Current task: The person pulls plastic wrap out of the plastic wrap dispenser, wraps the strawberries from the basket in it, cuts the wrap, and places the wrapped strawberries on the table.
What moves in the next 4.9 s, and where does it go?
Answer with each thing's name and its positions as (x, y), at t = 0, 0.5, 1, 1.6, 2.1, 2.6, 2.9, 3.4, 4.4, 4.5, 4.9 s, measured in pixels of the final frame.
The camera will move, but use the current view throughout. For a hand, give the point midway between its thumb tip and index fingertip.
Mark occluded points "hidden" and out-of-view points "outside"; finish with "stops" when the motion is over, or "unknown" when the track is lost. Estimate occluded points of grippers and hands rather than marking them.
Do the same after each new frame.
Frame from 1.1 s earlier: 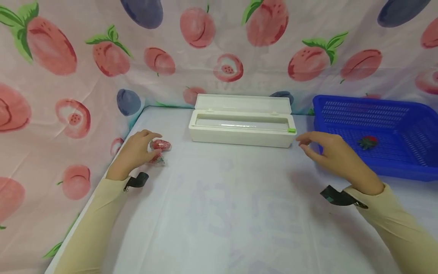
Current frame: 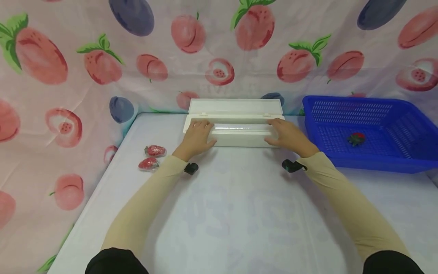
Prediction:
clear plastic wrap sheet: (238, 129) (238, 129) (238, 129) (237, 128) (246, 126) (240, 125) (238, 125) (236, 123) (235, 121) stops
left hand: (216, 132) (216, 131) (217, 129) (216, 124) (235, 124) (213, 123) (205, 123) (202, 119) (197, 115) (196, 114) (194, 110)
right hand: (267, 131) (267, 131) (264, 130) (264, 126) (264, 125) (272, 124) (272, 123) (273, 121) (276, 113) (276, 113) (278, 108)

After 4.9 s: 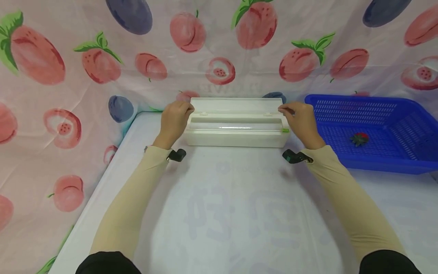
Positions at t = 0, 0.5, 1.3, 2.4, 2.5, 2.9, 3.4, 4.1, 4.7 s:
clear plastic wrap sheet: (236, 119) (236, 117) (237, 116) (238, 131) (238, 125) (238, 115) (237, 151) (236, 162) (235, 163)
left hand: (194, 110) (192, 107) (190, 105) (188, 134) (187, 124) (185, 105) (187, 166) (197, 178) (201, 172)
right hand: (280, 108) (283, 103) (288, 100) (292, 135) (292, 123) (294, 101) (288, 167) (276, 186) (272, 180)

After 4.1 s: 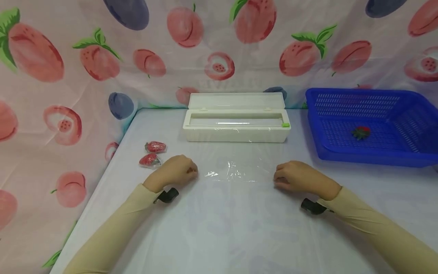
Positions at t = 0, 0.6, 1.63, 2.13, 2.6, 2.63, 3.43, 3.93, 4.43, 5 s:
red strawberry with green leaves: (361, 132) (361, 132) (361, 132) (361, 132) (361, 132) (361, 132) (346, 129) (348, 131) (348, 131) (344, 114)
left hand: (198, 174) (201, 168) (188, 126) stops
right hand: (276, 182) (272, 176) (352, 98) (362, 117) (366, 130) (366, 130) (346, 129) (354, 134) (350, 136) (346, 121)

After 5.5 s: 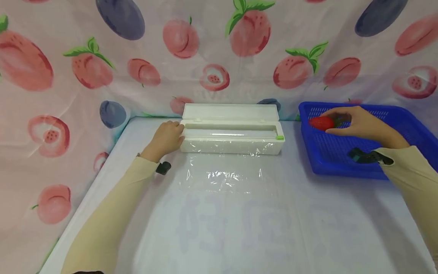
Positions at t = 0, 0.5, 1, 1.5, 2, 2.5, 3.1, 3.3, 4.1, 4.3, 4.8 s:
red strawberry with green leaves: (324, 123) (271, 148) (238, 170) (230, 175) (231, 175) (231, 175) (233, 176) (233, 175) stops
clear plastic wrap sheet: (225, 170) (225, 170) (225, 170) (225, 170) (225, 170) (225, 170) (228, 164) (228, 163) (232, 162) stops
left hand: (183, 135) (184, 134) (184, 134) (184, 133) (182, 134) (217, 156) (232, 180) (233, 179) (234, 172) (237, 176) (233, 171)
right hand: (323, 127) (273, 150) (240, 172) (232, 177) (232, 177) (236, 175) (248, 189) (248, 187) (249, 186) (249, 184) (249, 173)

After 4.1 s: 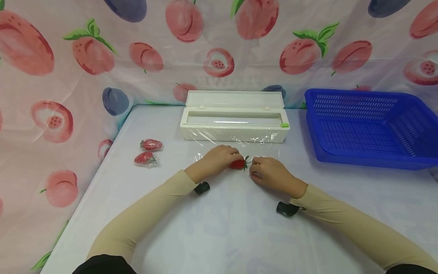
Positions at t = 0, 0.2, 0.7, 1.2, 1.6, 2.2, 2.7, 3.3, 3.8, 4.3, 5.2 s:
red strawberry with green leaves: (237, 163) (238, 163) (238, 161) (238, 161) (237, 160) (238, 156) (235, 153) (233, 151) (234, 149) stops
clear plastic wrap sheet: (236, 150) (236, 149) (235, 148) (236, 147) (236, 146) (237, 143) (237, 141) stops
left hand: (238, 161) (242, 164) (237, 160) (241, 162) (240, 161) (238, 153) (237, 150) (230, 146) (229, 147) stops
right hand: (253, 175) (253, 173) (253, 162) (251, 157) (254, 160) (257, 152) (242, 157) (241, 154) (239, 151) stops

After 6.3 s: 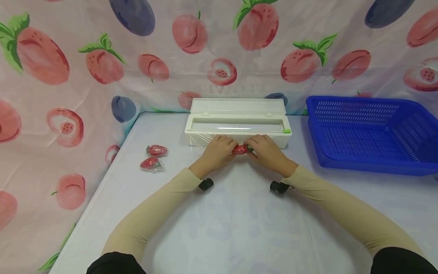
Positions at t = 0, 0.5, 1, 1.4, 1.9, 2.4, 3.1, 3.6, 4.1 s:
left hand: (237, 150) (231, 145) (223, 148) (224, 151) (229, 149) (235, 148) (237, 151) (237, 150) (236, 146)

